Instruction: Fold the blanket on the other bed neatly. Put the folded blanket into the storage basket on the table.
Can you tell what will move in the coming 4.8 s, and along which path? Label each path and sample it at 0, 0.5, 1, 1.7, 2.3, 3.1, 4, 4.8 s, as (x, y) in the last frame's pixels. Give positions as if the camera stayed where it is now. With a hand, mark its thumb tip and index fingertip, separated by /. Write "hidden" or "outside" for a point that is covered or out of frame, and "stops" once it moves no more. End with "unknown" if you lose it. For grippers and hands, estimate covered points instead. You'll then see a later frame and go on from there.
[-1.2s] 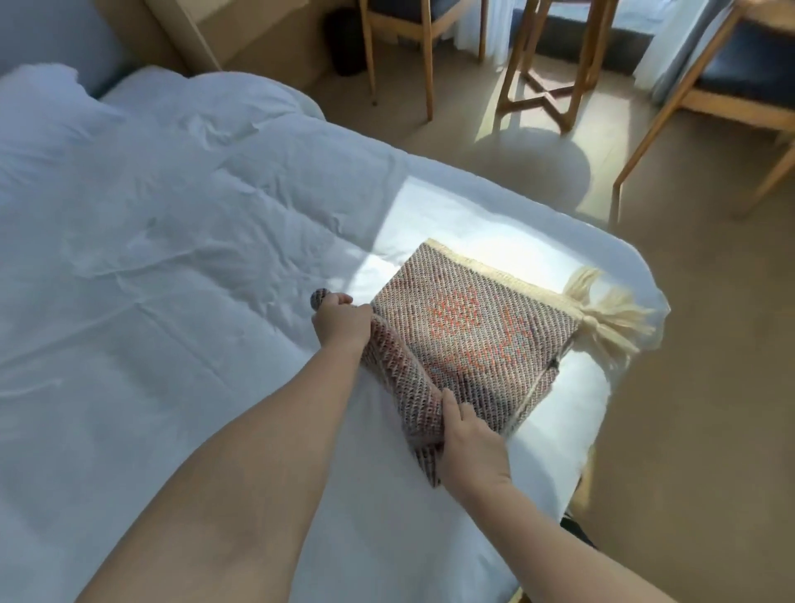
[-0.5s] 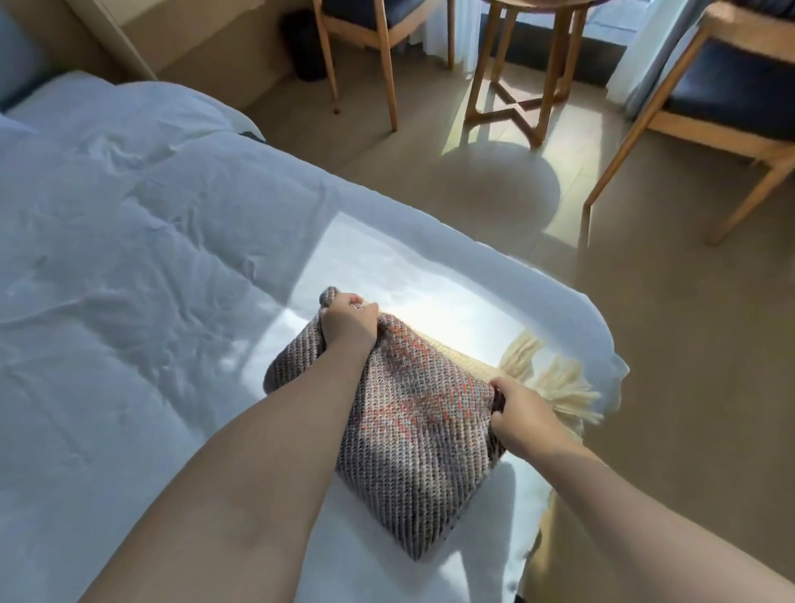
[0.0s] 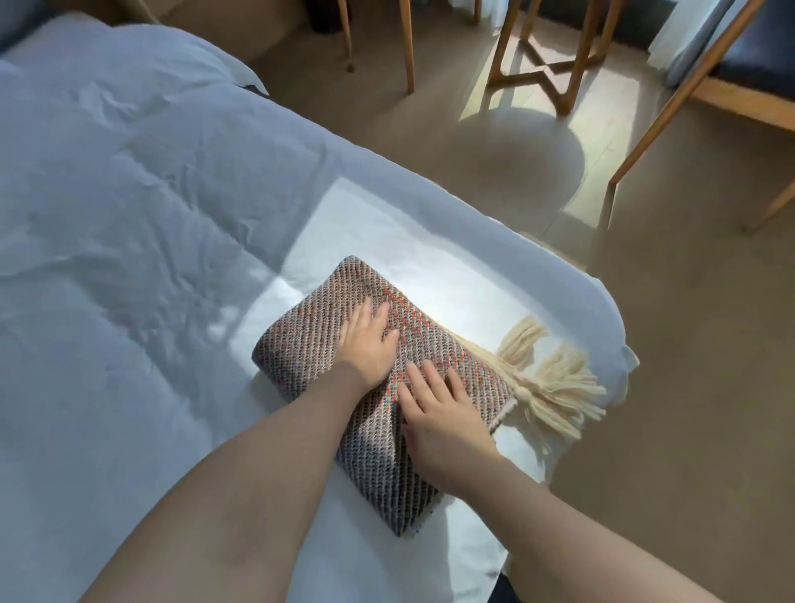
woven tasseled blanket: (385, 385) (375, 393) (375, 393) (375, 393) (389, 387) (422, 248) hidden outside
left hand: (396, 325)/(384, 296) (334, 346)/(312, 314) (343, 350)/(311, 326) (408, 460)/(369, 430) (332, 394)/(321, 403) (248, 227)/(223, 206) outside outside
right hand: (409, 421)/(403, 373) (396, 368)/(402, 323) (343, 318)/(349, 275) (436, 407)/(444, 354) (387, 325)/(410, 326) (518, 104)/(521, 95) unknown

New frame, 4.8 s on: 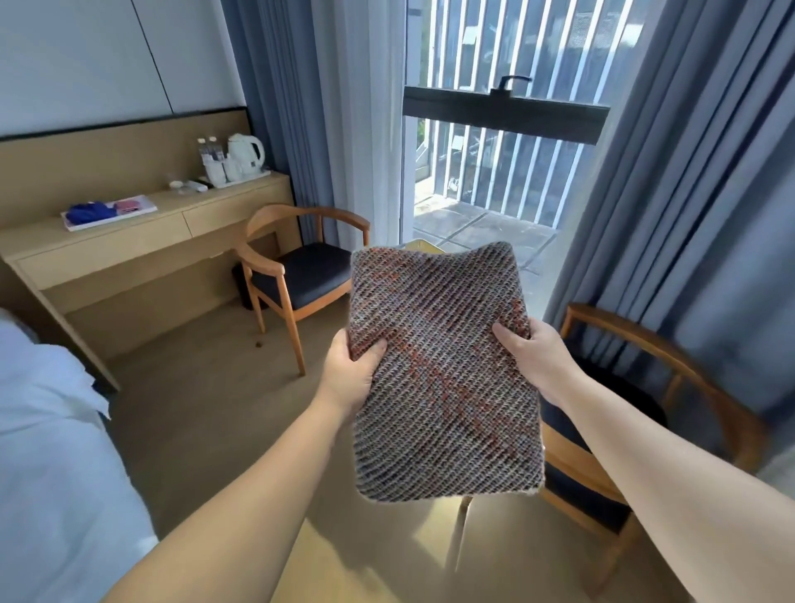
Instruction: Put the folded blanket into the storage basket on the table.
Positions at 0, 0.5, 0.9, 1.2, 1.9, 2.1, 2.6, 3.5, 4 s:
woven tasseled blanket: (445, 373) (446, 271) (431, 226) (404, 204) (387, 198) (402, 217) (429, 257) stops
left hand: (384, 339)/(372, 325) (403, 252)/(392, 245) (399, 206)/(384, 206) (375, 190)/(365, 187) (366, 188)/(355, 188) (383, 208)/(374, 210) (401, 256)/(398, 256) (402, 257)/(387, 254) (423, 264)/(408, 259)
right hand: (491, 321)/(490, 319) (473, 243)/(471, 243) (449, 200)/(448, 202) (422, 185)/(423, 188) (399, 186)/(400, 190) (411, 206)/(412, 213) (427, 242)/(434, 248) (422, 251)/(421, 245) (441, 258)/(442, 256)

